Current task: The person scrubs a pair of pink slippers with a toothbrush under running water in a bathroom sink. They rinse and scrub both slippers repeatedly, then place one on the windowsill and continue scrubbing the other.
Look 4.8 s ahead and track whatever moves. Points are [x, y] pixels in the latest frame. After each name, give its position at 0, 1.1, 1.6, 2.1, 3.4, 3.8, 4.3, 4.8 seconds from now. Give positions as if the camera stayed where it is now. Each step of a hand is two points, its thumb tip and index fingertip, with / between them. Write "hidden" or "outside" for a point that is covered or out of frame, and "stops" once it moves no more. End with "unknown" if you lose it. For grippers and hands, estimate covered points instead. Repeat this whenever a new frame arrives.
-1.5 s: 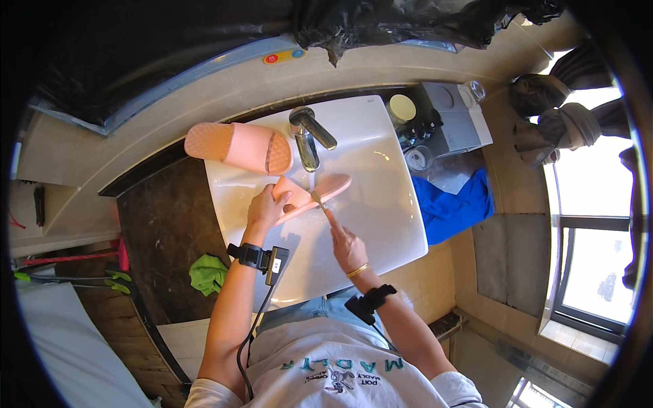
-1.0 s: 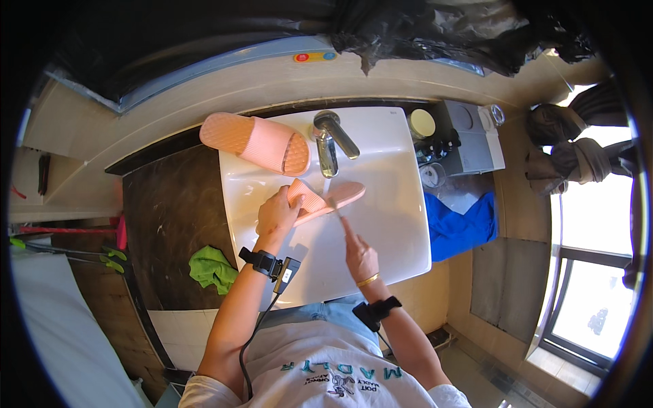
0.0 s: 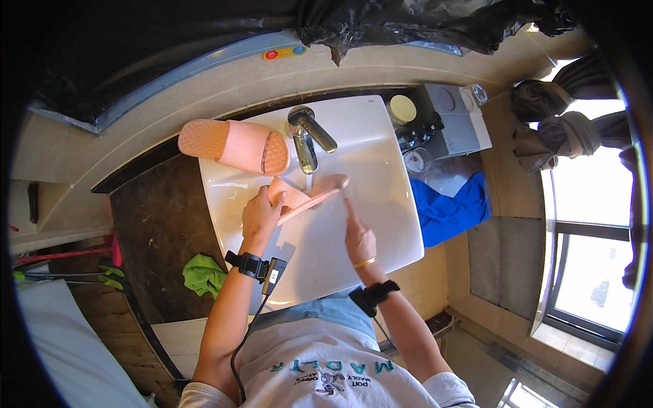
toothbrush: [345, 197] [333, 199] [297, 215] [291, 213] [308, 219] [292, 234] [299, 222] [309, 240]
left hand: [283, 193]/[270, 195] [281, 190]/[270, 194] [275, 187]/[271, 192] [261, 227]/[253, 216] [269, 221]/[274, 219] [266, 221]/[274, 219] [262, 210]/[272, 212] [263, 209]/[272, 211]
right hand: [351, 225]/[352, 200] [334, 224]/[337, 202] [318, 242]/[309, 218] [311, 244]/[301, 219] [325, 246]/[316, 222] [318, 256]/[305, 229] [320, 252]/[311, 224] [329, 263]/[318, 235]

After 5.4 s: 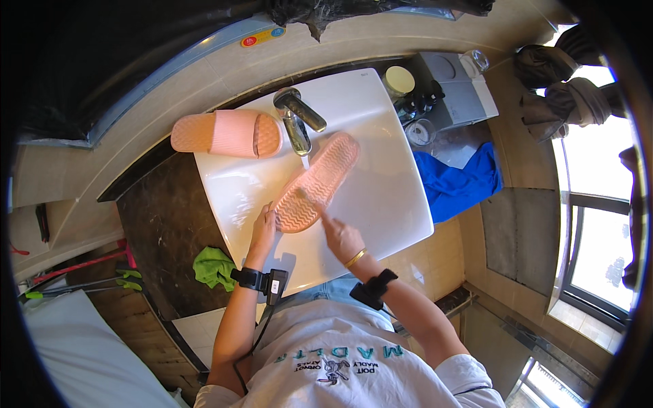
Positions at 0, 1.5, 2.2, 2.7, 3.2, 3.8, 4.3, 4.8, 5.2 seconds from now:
pink slipper: [316, 184] [325, 204] [326, 207] [322, 204] [321, 203] [321, 198] [317, 195] stops
toothbrush: [311, 202] [325, 194] [334, 186] [319, 200] [317, 196] [310, 193] [319, 181] [311, 184] [310, 189]
left hand: [270, 209]/[277, 205] [324, 203]/[313, 202] [304, 193]/[303, 193] [302, 200]/[300, 200] [304, 199]/[303, 194] [303, 200]/[292, 191] [302, 196]/[291, 189] [300, 196]/[288, 188] [288, 189]/[283, 172]
right hand: [330, 226]/[320, 202] [334, 213]/[330, 190] [335, 213]/[333, 189] [325, 222]/[327, 193] [322, 223]/[323, 194] [325, 221]/[320, 194] [326, 219]/[322, 191] [328, 214]/[324, 185] [328, 216]/[326, 187]

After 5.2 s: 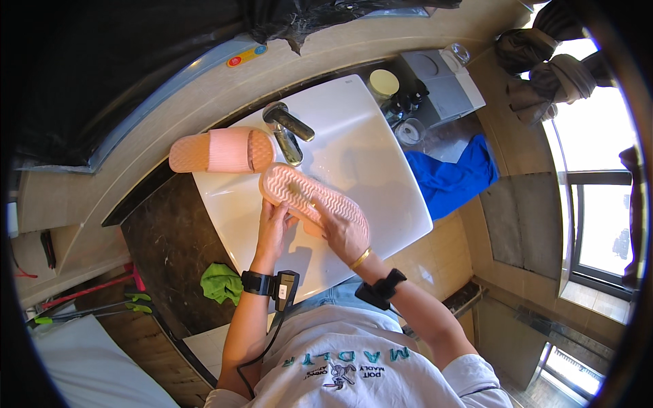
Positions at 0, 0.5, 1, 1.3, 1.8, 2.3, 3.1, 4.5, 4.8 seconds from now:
pink slipper: [313, 202] [311, 203] [309, 198] [299, 195] [299, 194] [302, 193] [279, 193] [306, 198] [298, 204]
toothbrush: [306, 198] [294, 206] [293, 187] [283, 204] [280, 196] [280, 205] [331, 186] [327, 230] [342, 217]
left hand: [285, 200]/[279, 184] [283, 202]/[277, 186] [285, 203]/[276, 186] [282, 206]/[270, 187] [284, 209]/[269, 189] [290, 208]/[276, 188] [295, 213]/[302, 189] [317, 225]/[316, 206] [313, 230]/[310, 218]
right hand: [326, 223]/[321, 194] [316, 225]/[310, 198] [313, 223]/[306, 196] [310, 232]/[298, 202] [315, 232]/[295, 200] [316, 232]/[297, 200] [346, 221]/[343, 188] [347, 262]/[340, 231] [354, 255]/[349, 222]

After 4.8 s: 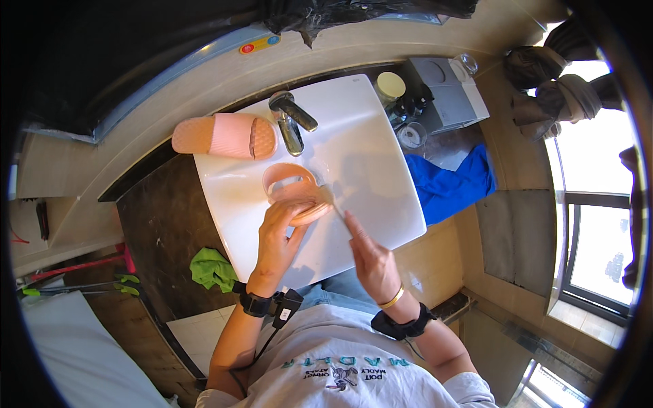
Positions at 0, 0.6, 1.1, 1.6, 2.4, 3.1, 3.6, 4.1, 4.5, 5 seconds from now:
pink slipper: [295, 193] [290, 200] [269, 221] [270, 222] [282, 214] [270, 217] [277, 206] [282, 202] [286, 195] [288, 196]
toothbrush: [338, 209] [326, 219] [300, 237] [295, 239] [267, 238] [273, 243] [270, 228] [267, 238] [273, 231] [280, 207]
left hand: [307, 220]/[305, 207] [288, 232]/[286, 218] [250, 246]/[235, 225] [286, 248]/[222, 211] [296, 252]/[239, 203] [274, 249]/[219, 204] [279, 241]/[227, 203] [267, 243]/[230, 213] [271, 237]/[238, 208] [278, 234]/[242, 203]
right hand: [346, 248]/[344, 214] [355, 239]/[340, 213] [333, 243]/[311, 227] [329, 247]/[307, 230] [311, 254]/[287, 233] [305, 254]/[286, 233] [303, 248]/[287, 225] [304, 240]/[286, 220] [311, 237]/[289, 219] [307, 233]/[292, 211]

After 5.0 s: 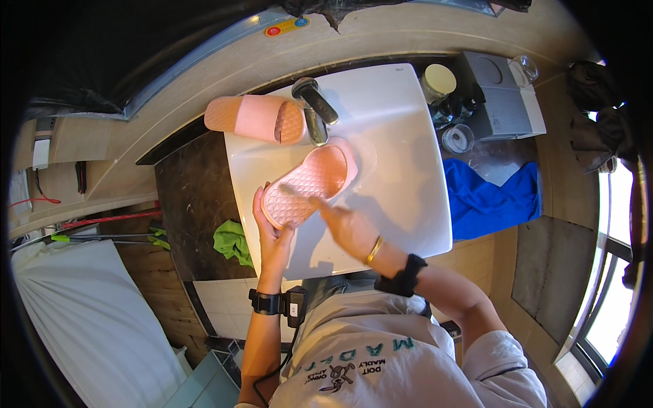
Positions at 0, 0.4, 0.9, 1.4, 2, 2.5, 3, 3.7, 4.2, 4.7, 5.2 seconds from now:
pink slipper: [309, 186] [310, 186] [316, 184] [314, 187] [316, 184] [310, 171] [310, 172] [316, 178] [324, 175] stops
toothbrush: [300, 196] [316, 192] [353, 172] [361, 168] [333, 176] [327, 174] [329, 172] [337, 163] [329, 181] [329, 194] [351, 160]
left hand: [293, 223]/[261, 188] [285, 224]/[264, 191] [301, 213]/[291, 187] [326, 193]/[323, 188] [311, 163]/[326, 161] [317, 169]/[326, 165] [323, 176]/[329, 177] [326, 176]/[330, 176] [309, 168]/[316, 163] [298, 159]/[304, 157] [310, 160]/[313, 155]
right hand: [324, 226]/[311, 202] [343, 216]/[329, 192] [367, 194]/[365, 175] [378, 192]/[363, 169] [354, 194]/[345, 171] [353, 189]/[346, 164] [353, 197]/[339, 172] [353, 190]/[346, 164] [356, 202]/[343, 173] [360, 211]/[342, 187] [364, 187]/[361, 164]

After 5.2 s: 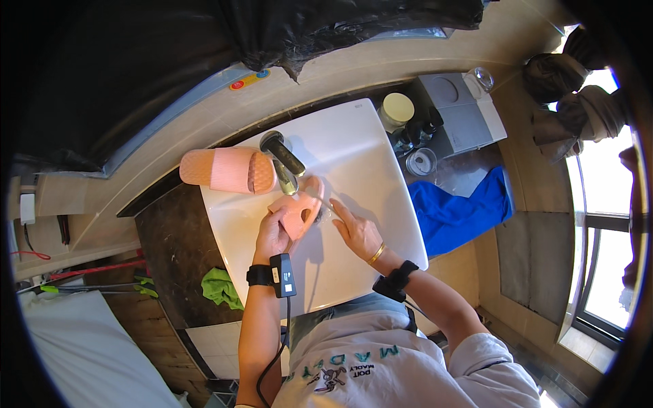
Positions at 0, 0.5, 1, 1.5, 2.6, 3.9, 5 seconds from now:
pink slipper: [297, 212] [304, 220] [300, 229] [327, 231] [344, 230] [356, 208] [350, 216]
toothbrush: [321, 201] [295, 179] [338, 201] [359, 223] [402, 255] [454, 190] [488, 232]
blue cloth: [460, 212] [460, 212] [460, 212] [460, 212] [460, 212] [460, 212] [450, 240]
left hand: [283, 204]/[286, 198] [293, 214]/[297, 204] [288, 232]/[295, 228] [279, 235]/[291, 225] [327, 232]/[334, 226] [368, 215]/[346, 203] [428, 235]/[420, 236]
right hand: [336, 224]/[332, 203] [318, 196]/[308, 165] [351, 221]/[348, 198] [358, 246]/[354, 220] [381, 279]/[409, 261] [459, 205]/[465, 192] [482, 238]/[483, 240]

